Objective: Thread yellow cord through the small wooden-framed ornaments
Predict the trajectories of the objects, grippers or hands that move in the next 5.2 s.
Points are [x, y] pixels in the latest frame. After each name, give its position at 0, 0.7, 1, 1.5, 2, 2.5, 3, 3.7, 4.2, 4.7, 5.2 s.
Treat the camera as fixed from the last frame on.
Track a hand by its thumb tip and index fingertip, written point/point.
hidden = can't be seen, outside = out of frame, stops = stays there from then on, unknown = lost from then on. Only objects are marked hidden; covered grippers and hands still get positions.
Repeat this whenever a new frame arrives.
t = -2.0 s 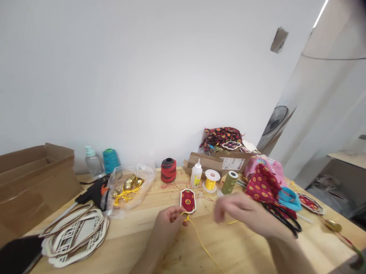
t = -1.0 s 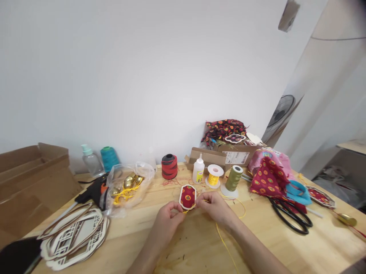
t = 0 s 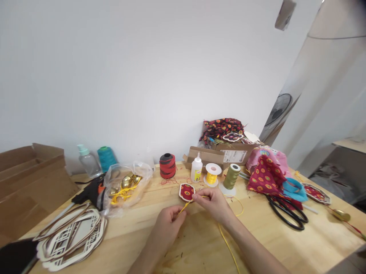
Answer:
small wooden-framed red fabric ornament: [187, 193] [187, 195] [187, 195] [187, 194] [185, 193] [184, 193] [183, 193] [184, 193] [179, 194] stops
yellow cord: [188, 205] [190, 204] [190, 205] [189, 205] [186, 205] [186, 203] [187, 204] [187, 207] [190, 213] [185, 201] [186, 202]
right hand: [191, 195]/[192, 203] [192, 196]/[189, 201] [193, 198]/[190, 204] [194, 199]/[196, 208] [188, 203]/[187, 210] [185, 205]/[183, 211] [185, 207]/[186, 207] [186, 202]/[184, 208] [187, 201]/[189, 208] [186, 199]/[188, 205] [188, 205]/[186, 202]

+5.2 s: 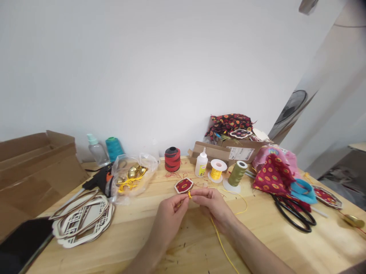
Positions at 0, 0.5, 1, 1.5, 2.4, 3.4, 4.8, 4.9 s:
left hand: [190, 199]/[195, 195] [191, 199]/[197, 198] [191, 202]/[198, 197] [188, 195]/[192, 195] [191, 201]/[200, 199] [190, 201]/[198, 203] [192, 202]/[197, 215] [193, 202]/[195, 215]
right hand: [193, 198]/[190, 195] [194, 193]/[190, 195] [189, 198]/[189, 200] [192, 193]/[190, 198] [194, 197]/[188, 202] [194, 195]/[190, 201] [193, 192]/[199, 205] [193, 193]/[198, 205]

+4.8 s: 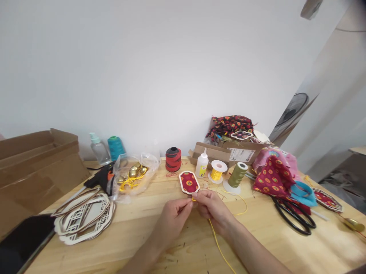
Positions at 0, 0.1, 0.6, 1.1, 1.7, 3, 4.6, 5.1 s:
yellow cord: [194, 199] [194, 199] [193, 199] [192, 199] [195, 201] [190, 197] [201, 204] [203, 214]
left hand: [193, 202]/[197, 215] [193, 202]/[196, 215] [191, 199]/[192, 213] [191, 197]/[196, 206] [196, 202]/[197, 215] [191, 197]/[194, 198] [191, 200]/[188, 192] [191, 200]/[188, 192]
right hand: [194, 192]/[199, 205] [194, 193]/[198, 205] [194, 192]/[195, 202] [193, 191]/[194, 204] [195, 192]/[192, 202] [195, 197]/[190, 201] unknown

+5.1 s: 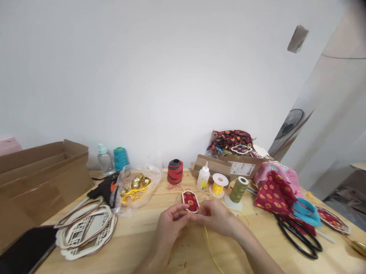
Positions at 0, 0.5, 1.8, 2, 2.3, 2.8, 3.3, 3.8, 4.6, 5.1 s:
yellow cord: [206, 230] [194, 214] [193, 215] [193, 214] [192, 213] [192, 211] [191, 213] [192, 211] [194, 207] [196, 206]
left hand: [194, 214]/[191, 206] [195, 216]/[194, 214] [192, 208]/[192, 212] [193, 208]/[192, 213] [193, 208]/[191, 214] [194, 211]/[193, 214] [191, 211]/[192, 217] [193, 212]/[193, 215] [192, 206]/[192, 210] [193, 208]/[194, 211]
right hand: [195, 215]/[204, 219] [194, 212]/[208, 226] [193, 204]/[193, 216] [192, 207]/[194, 216] [191, 211]/[192, 218] [191, 208]/[192, 219] [191, 211]/[191, 220] [190, 213]/[191, 219] [201, 204]/[200, 209] [202, 199]/[200, 204]

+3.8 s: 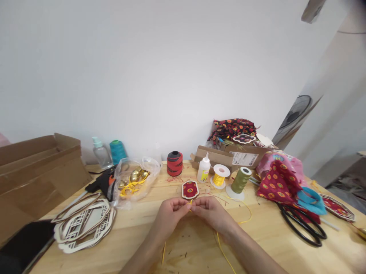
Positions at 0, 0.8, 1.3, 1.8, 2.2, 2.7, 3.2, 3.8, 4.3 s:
yellow cord: [191, 203] [193, 199] [195, 198] [196, 197] [194, 202] stops
right hand: [189, 205]/[190, 211] [200, 196]/[200, 201] [201, 191]/[200, 196] [205, 190]/[203, 196] [194, 206]/[191, 205] [197, 205]/[197, 215] [196, 202]/[193, 208] [196, 199]/[193, 204] [197, 197]/[195, 200]

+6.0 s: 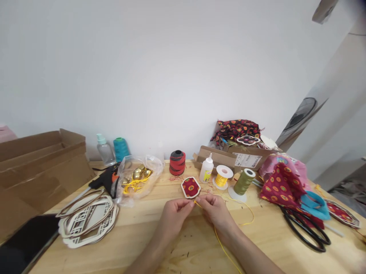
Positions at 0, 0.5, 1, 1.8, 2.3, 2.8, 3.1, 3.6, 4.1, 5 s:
right hand: [196, 197]/[197, 206] [196, 197]/[199, 207] [196, 197]/[199, 206] [203, 190]/[205, 207] [196, 198]/[199, 211] [197, 197]/[200, 210] [194, 200]/[192, 208] [204, 190]/[205, 201] [198, 205]/[189, 206] [196, 197]/[199, 207]

